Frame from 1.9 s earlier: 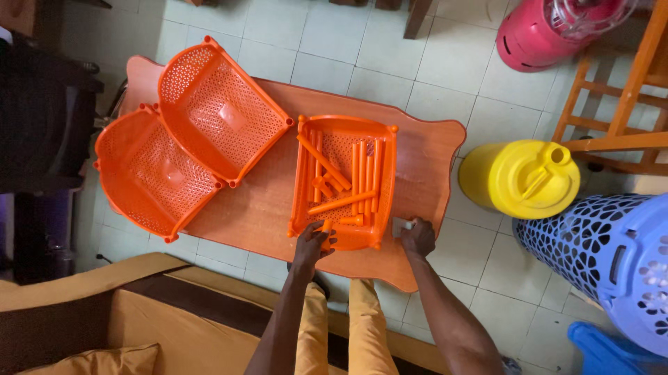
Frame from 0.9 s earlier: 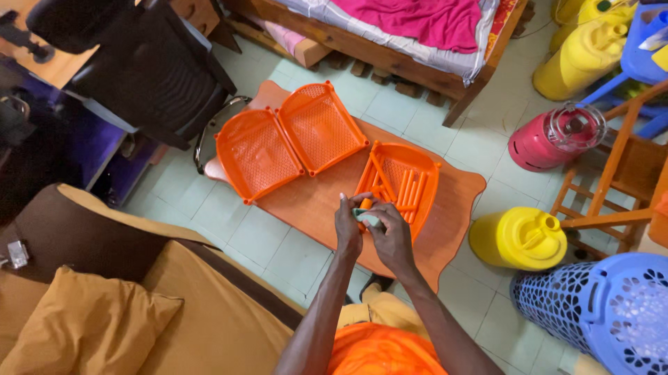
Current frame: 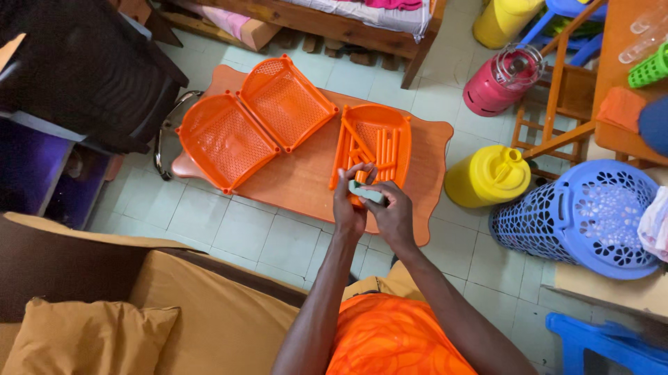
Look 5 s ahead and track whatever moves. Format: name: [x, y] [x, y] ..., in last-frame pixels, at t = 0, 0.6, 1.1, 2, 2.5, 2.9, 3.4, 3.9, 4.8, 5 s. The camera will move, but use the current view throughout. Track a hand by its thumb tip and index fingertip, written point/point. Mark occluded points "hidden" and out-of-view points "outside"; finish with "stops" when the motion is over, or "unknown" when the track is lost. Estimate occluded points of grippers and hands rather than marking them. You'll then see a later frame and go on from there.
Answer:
grey-green sponge: [366, 193] [420, 143] [426, 139] [408, 165] [412, 160] [412, 167] [415, 165] [424, 156] [428, 141] [442, 139]
short orange plastic rack foot: [359, 185] [394, 157] [410, 153] [384, 159] [383, 150] [376, 160] [394, 154] [397, 151] [408, 145] [410, 142]
left hand: [336, 172]/[362, 164] [388, 146]/[393, 139] [400, 138]/[409, 131] [370, 146]/[380, 144] [393, 137]/[380, 138] [363, 145]/[365, 147] [384, 138]/[387, 138] [392, 138]/[384, 141] [412, 152]/[401, 135] [407, 144]/[403, 133]
right hand: [362, 197]/[366, 187] [413, 151]/[413, 142] [422, 141]/[426, 134] [406, 170]/[401, 163] [408, 167]/[403, 158] [414, 163]/[407, 158] [415, 150]/[406, 165] [419, 142]/[415, 158] [424, 146]/[420, 140] [439, 139]/[432, 134]

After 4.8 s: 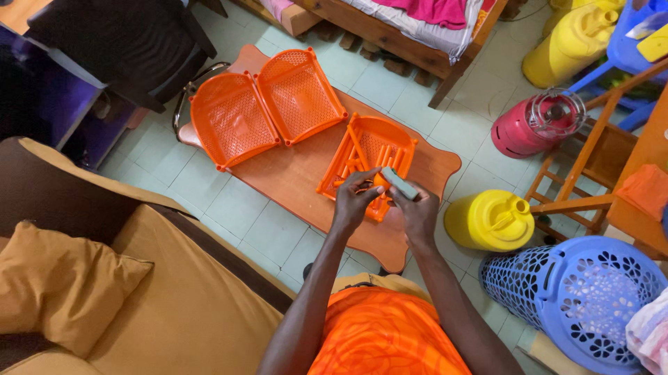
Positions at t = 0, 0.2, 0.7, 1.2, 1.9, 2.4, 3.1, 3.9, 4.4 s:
grey-green sponge: [399, 183] [413, 185] [425, 177] [371, 195] [371, 195] [382, 184] [390, 170] [407, 189] [372, 176]
short orange plastic rack foot: [380, 181] [382, 178] [376, 190] [359, 182] [361, 173] [353, 172] [373, 185] [376, 200] [346, 186]
left hand: [381, 190]/[376, 169] [377, 180]/[379, 167] [363, 166]/[376, 184] [343, 158]/[341, 187] [355, 159]/[362, 173] [350, 164]/[354, 162] [365, 167]/[378, 161] [380, 198]/[368, 191] [348, 182]/[338, 179]
right hand: [392, 187]/[392, 179] [409, 184]/[405, 176] [416, 184]/[414, 173] [374, 201]/[367, 186] [376, 202]/[368, 189] [385, 184]/[376, 182] [385, 169]/[387, 165] [399, 191]/[400, 185] [365, 173]/[368, 170]

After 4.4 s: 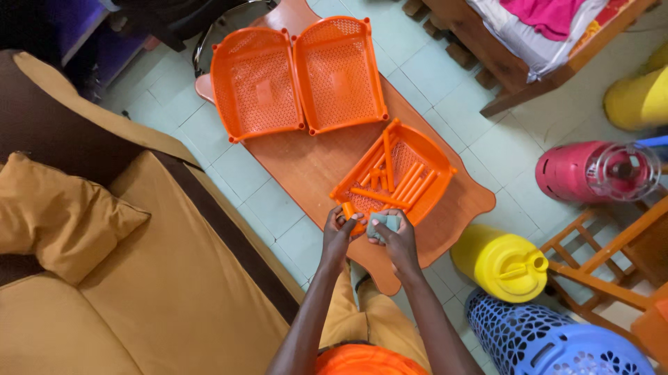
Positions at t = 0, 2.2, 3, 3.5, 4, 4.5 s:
grey-green sponge: [383, 225] [415, 261] [392, 203] [388, 191] [383, 237] [413, 267]
short orange plastic rack foot: [352, 218] [281, 85] stops
short orange plastic rack foot: [384, 180] [384, 180] [394, 182] [388, 173] [375, 217] [386, 249]
left hand: [355, 216]/[347, 204] outside [358, 206]/[362, 209] [352, 203]/[355, 201] [363, 220]/[369, 211] [388, 243]/[390, 240]
right hand: [376, 220]/[381, 216] [416, 254]/[414, 254] [385, 195]/[395, 192] [381, 182]/[390, 176] [389, 222]/[390, 211] [415, 274]/[410, 257]

